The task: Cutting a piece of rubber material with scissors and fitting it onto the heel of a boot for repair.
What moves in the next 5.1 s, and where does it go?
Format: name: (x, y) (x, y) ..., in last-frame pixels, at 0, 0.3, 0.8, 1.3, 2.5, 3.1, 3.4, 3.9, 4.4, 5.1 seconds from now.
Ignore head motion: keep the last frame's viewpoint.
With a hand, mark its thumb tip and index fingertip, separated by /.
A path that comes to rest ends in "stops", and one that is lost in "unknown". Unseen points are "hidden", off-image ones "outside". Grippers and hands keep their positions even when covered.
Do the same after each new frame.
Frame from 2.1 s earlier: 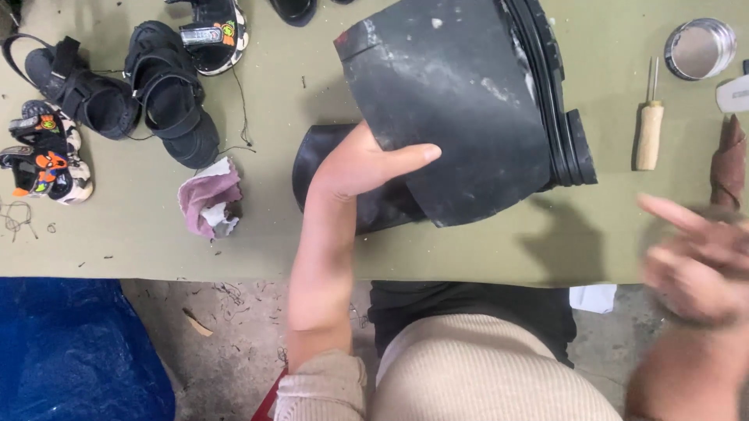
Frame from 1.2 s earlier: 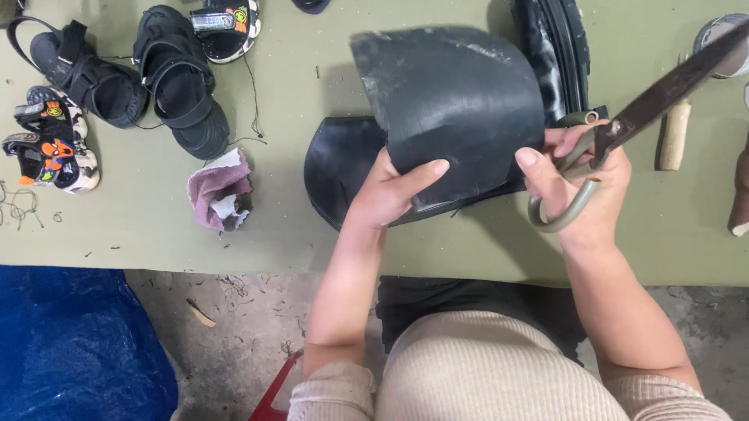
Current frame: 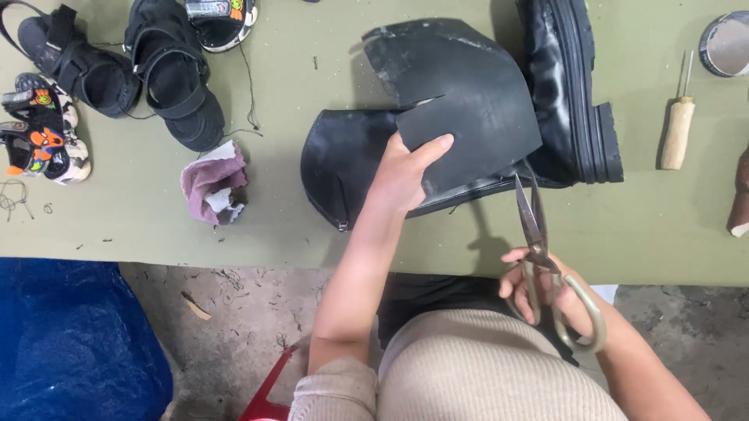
large black rubber sheet: (456, 103) (458, 86) (471, 90) (469, 108) (479, 101) (486, 114) (489, 117) (494, 117) (495, 127) (510, 131)
large metal scissors: (540, 257) (536, 258) (523, 249) (553, 226) (532, 238) (529, 237) (528, 236) (525, 235) (524, 234) (528, 241)
left hand: (452, 141)/(437, 125) (448, 152)/(446, 125) (459, 157)/(464, 125) (448, 156)/(451, 124) (474, 188)/(473, 150) (475, 193)/(474, 157) (472, 201)/(473, 164) (474, 200)/(476, 160) (475, 203)/(478, 158) (479, 218)/(483, 177)
right hand: (568, 294)/(505, 257) (563, 304)/(505, 247) (516, 298)/(491, 224) (570, 277)/(510, 215) (535, 305)/(498, 229) (537, 274)/(504, 246) (527, 264)/(505, 244) (524, 264)/(506, 247) (525, 258)/(505, 252) (538, 271)/(502, 241)

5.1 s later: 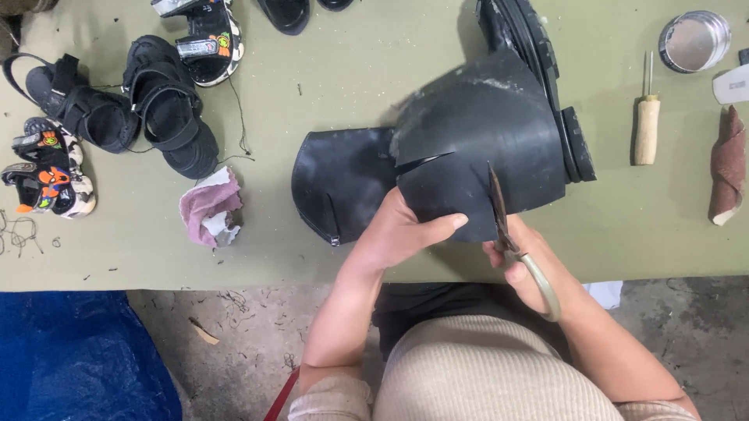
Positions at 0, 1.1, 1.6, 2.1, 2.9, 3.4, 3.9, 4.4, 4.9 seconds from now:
large black rubber sheet: (480, 140) (473, 134) (471, 132) (475, 136) (456, 126) (405, 107) (458, 141) (457, 139) (454, 135)
large metal scissors: (507, 242) (505, 236) (504, 235) (503, 228) (500, 235) (496, 233) stops
left hand: (459, 224)/(459, 184) (463, 227)/(466, 186) (459, 226)/(461, 187) (459, 227)/(460, 189) (445, 192)/(443, 170) (434, 182)/(430, 163) (448, 204)/(448, 186) (453, 203)/(451, 179) (452, 205)/(450, 178)
right hand: (515, 270)/(485, 245) (519, 274)/(471, 214) (514, 265)/(477, 241) (495, 242)/(493, 253) (515, 283)/(461, 209) (528, 275)/(458, 235) (520, 260)/(455, 214) (522, 254)/(466, 238) (508, 249)/(481, 258)

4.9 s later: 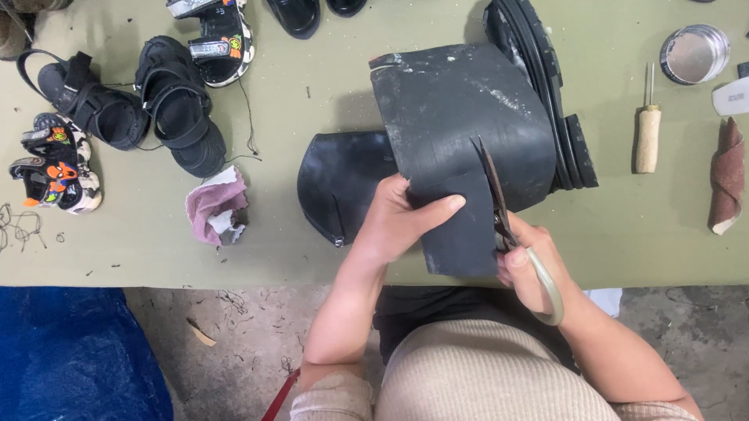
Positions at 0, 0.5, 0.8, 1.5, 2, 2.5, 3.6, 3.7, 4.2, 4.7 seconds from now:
large black rubber sheet: (462, 138) (461, 141) (451, 142) (385, 107) (364, 121) (357, 168) (413, 145) (425, 144) (435, 148) (422, 144)
large metal scissors: (506, 229) (503, 227) (500, 227) (529, 227) (507, 254) (489, 236) (491, 215) (493, 211) (492, 212) (482, 208)
left hand: (460, 207)/(458, 181) (453, 211)/(453, 182) (452, 173)/(436, 148) (367, 145)/(364, 119) (419, 152)/(385, 133) (429, 173)/(410, 152) (460, 191)/(465, 206) (465, 192)/(465, 208) (466, 195)/(454, 190) (461, 197)/(434, 178)
right hand: (515, 250)/(487, 260) (501, 244)/(495, 257) (495, 255)/(501, 248) (552, 259)/(496, 239) (568, 292)/(463, 257) (528, 264)/(453, 242) (513, 252)/(451, 202) (514, 248)/(453, 203) (517, 239)/(465, 233) (506, 231)/(461, 234)

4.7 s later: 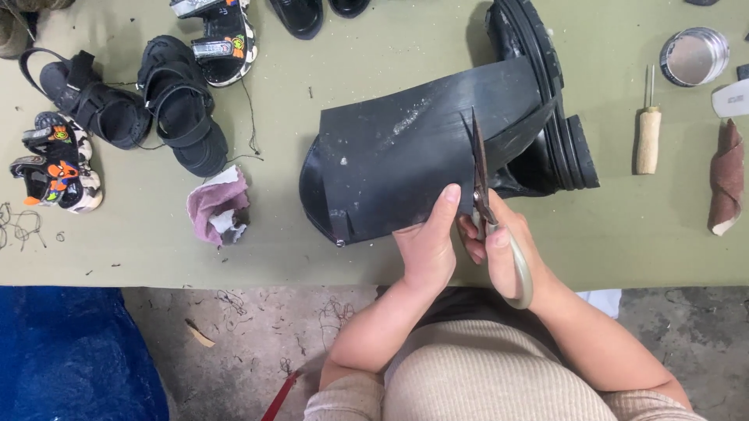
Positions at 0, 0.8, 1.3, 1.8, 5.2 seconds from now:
large black rubber sheet: (424, 143) (417, 143) (316, 104) (468, 109) hidden
large metal scissors: (483, 205) (473, 201) (508, 264) (619, 146) outside
left hand: (462, 195)/(435, 177) (454, 192)/(423, 167) (370, 154)/(328, 125) (433, 173)/(445, 147) (480, 202)/(483, 178)
right hand: (508, 227)/(463, 231) (490, 219)/(460, 234) (526, 307)/(483, 265) (533, 181)/(572, 148) outside

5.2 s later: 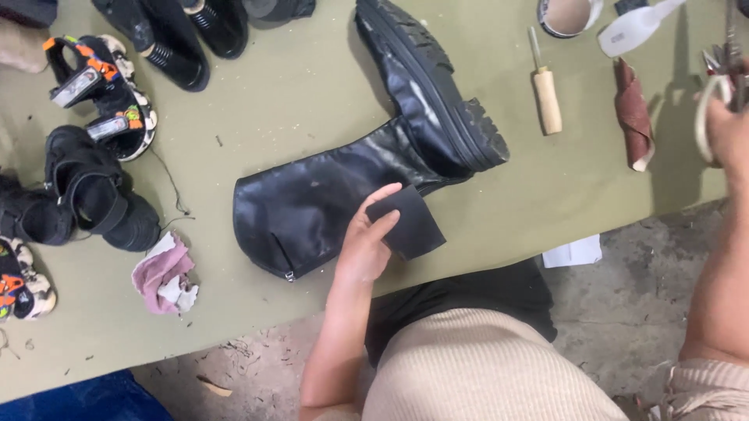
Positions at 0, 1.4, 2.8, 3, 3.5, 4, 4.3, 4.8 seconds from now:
large metal scissors: (730, 88) hidden hidden hidden hidden (636, 124) stops
small black rubber rectangle: (406, 222) (496, 188) (526, 140) (526, 139) (543, 135) (514, 139) (475, 139) (420, 151)
tall black leather boot: (380, 164) (378, 173) (326, 142) (327, 141) (333, 140) (341, 137) (342, 132) (337, 139)
left hand: (397, 213)/(398, 187) (438, 211)/(415, 168) (243, 198)/(238, 176) (202, 211)/(191, 193) (190, 228)/(169, 216) (422, 179)/(390, 138) (423, 171)/(387, 125) (394, 173)/(370, 137)
right hand: (701, 91)/(727, 70) (520, 195)/(525, 177) (555, 156)/(566, 137) (554, 154)/(567, 136) (568, 146)/(586, 134) (535, 148)/(536, 124) (493, 147)/(491, 128) (443, 149)/(444, 132)

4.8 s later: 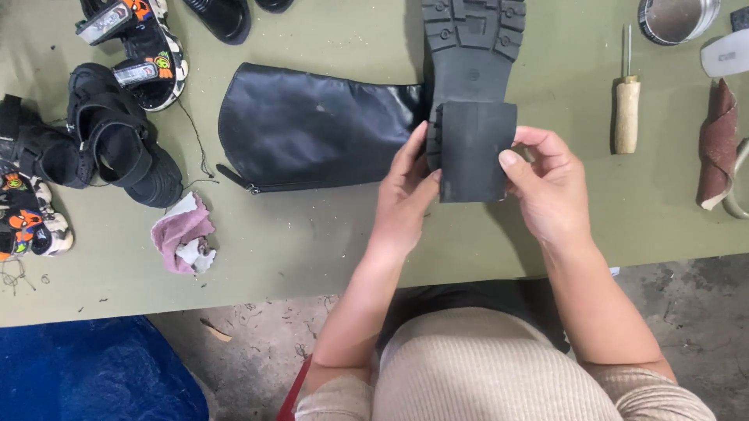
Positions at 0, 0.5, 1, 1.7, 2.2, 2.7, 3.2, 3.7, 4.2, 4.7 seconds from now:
small black rubber rectangle: (477, 152) (486, 144) (485, 142) (480, 141) (473, 139) (482, 134) (484, 138) (475, 135) stops
left hand: (446, 174)/(426, 128) (446, 175)/(431, 129) (478, 193)/(437, 121) (472, 192)/(440, 115) (469, 190)/(436, 111) (475, 183)/(439, 104) (481, 193)/(444, 103) (464, 186)/(440, 105) (459, 187)/(445, 96) (463, 191)/(489, 98)
right hand: (504, 154)/(509, 135) (509, 141)/(516, 130) (510, 136)/(522, 118) (492, 159)/(522, 113) (492, 161)/(524, 119) (507, 161)/(537, 116) (518, 169)/(528, 125) (504, 170)/(518, 127) (495, 172)/(515, 128) (495, 172)/(510, 128)

